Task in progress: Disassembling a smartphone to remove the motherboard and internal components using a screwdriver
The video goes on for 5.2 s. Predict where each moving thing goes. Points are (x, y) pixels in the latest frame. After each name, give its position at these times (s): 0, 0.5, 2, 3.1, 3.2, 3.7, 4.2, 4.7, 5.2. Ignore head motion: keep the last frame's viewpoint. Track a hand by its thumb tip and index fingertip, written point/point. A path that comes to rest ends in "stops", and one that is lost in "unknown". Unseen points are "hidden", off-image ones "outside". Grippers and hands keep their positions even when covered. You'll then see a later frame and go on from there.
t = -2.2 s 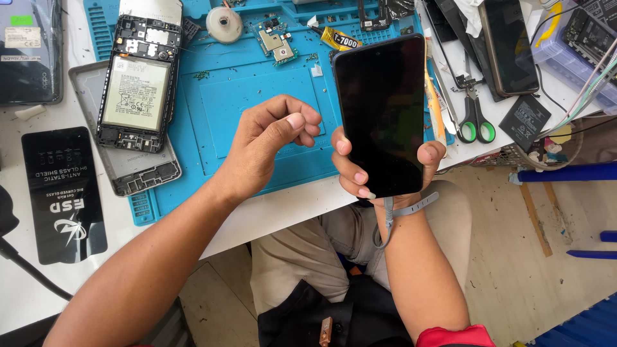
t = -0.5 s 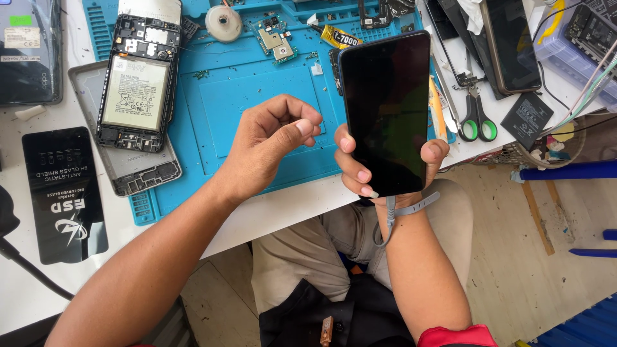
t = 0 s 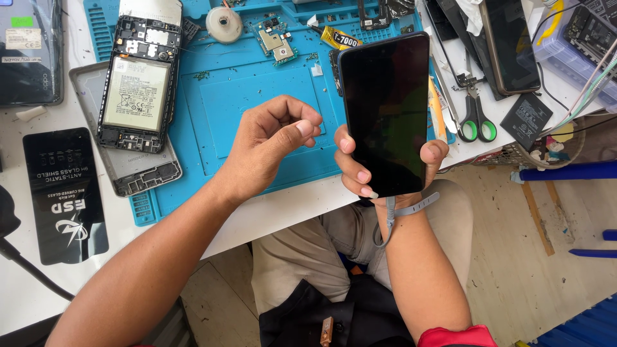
smartphone with open back: (386, 114) (352, 128) (293, 143) (258, 115) (258, 116) (261, 116) (263, 114) (297, 151) (312, 170)
gray charging cable with strap: (390, 216) (368, 227) (303, 238) (328, 208) (330, 208) (335, 204) (334, 220) (349, 248) (324, 251)
left hand: (309, 123)/(319, 124) (325, 155)/(330, 113) (306, 118)/(303, 133) (254, 86)/(254, 90) (253, 86)/(252, 96) (253, 86)/(251, 96) (256, 86)/(256, 87) (307, 138)/(314, 129) (320, 170)/(307, 166)
right hand: (435, 156)/(356, 121) (346, 173)/(338, 108) (267, 216)/(317, 118) (305, 190)/(318, 184) (307, 188)/(317, 184) (312, 185)/(322, 179) (303, 210)/(303, 201) (330, 249)/(323, 243) (333, 177)/(338, 149)

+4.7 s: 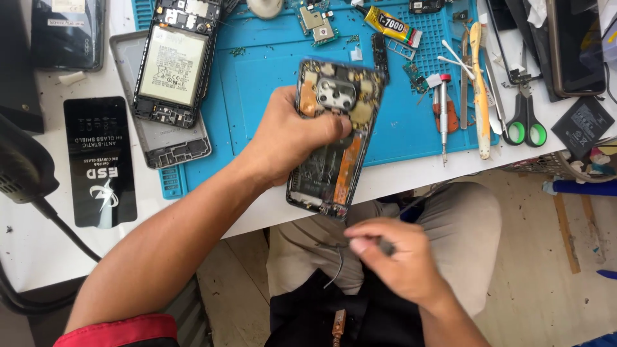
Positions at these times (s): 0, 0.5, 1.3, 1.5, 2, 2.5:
smartphone with open back: (334, 138) (348, 159) (341, 165) (320, 160) (303, 133) (311, 127)
gray charging cable with strap: (371, 243) (344, 244) stops
left hand: (347, 125)/(354, 116) (356, 160)/(343, 154) (356, 164)/(337, 157) (341, 158)/(332, 159) (333, 144)/(307, 117) (333, 139)/(316, 109)
right hand: (354, 242)/(348, 236) (370, 168)/(377, 139) (364, 168)/(372, 144) (353, 168)/(356, 146) (432, 184)/(434, 148) (436, 188)/(438, 153)

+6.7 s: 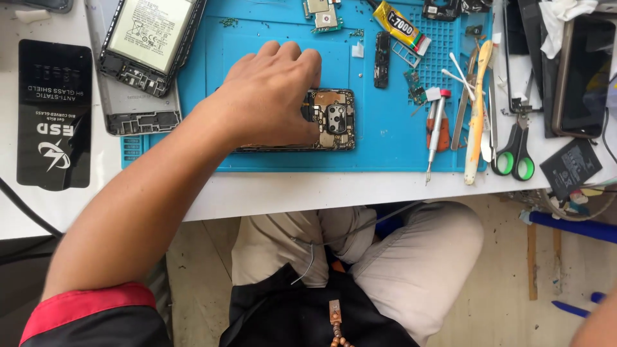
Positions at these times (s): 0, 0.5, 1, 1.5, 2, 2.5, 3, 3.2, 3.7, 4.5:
right hand: outside/(586, 107) (351, 140)/(347, 126) (340, 140)/(332, 136) (332, 138)/(324, 139) (330, 135)/(323, 140) (328, 134)/(322, 133) (322, 137)/(320, 131) (323, 136)/(320, 130) (321, 134)/(319, 126) (319, 136)/(335, 101)

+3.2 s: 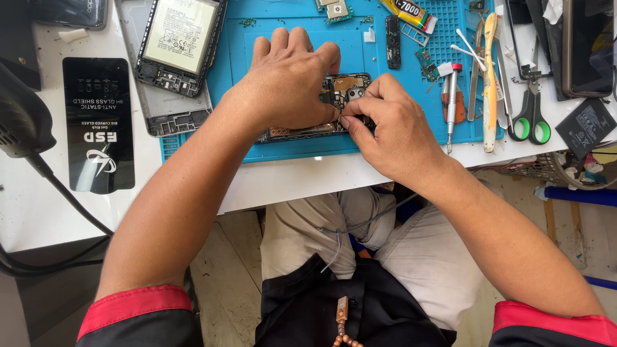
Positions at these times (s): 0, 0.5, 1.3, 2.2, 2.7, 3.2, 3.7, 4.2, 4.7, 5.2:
right hand: (347, 120)/(343, 114) (345, 118)/(342, 111) (343, 120)/(356, 84) (350, 125)/(364, 88) (357, 122)/(364, 89) (354, 126)/(362, 90) (366, 124)/(362, 89) stops

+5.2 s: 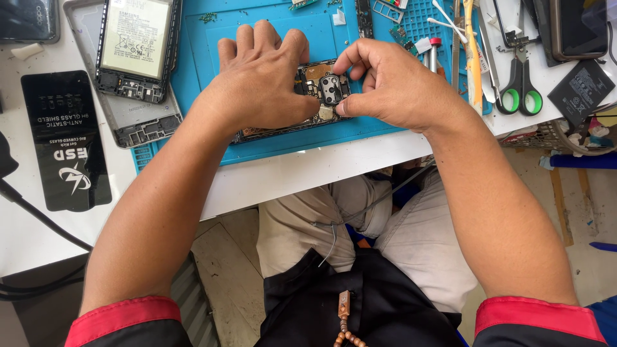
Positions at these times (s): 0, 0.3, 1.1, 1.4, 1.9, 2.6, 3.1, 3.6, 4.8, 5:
left hand: (316, 105)/(295, 65) (312, 102)/(296, 64) (323, 106)/(296, 65) (310, 100)/(295, 67) (317, 107)/(290, 61) (309, 88)/(289, 57) (315, 104)/(290, 58) (316, 106)/(292, 56) (309, 108)/(307, 48) (310, 109)/(306, 48)

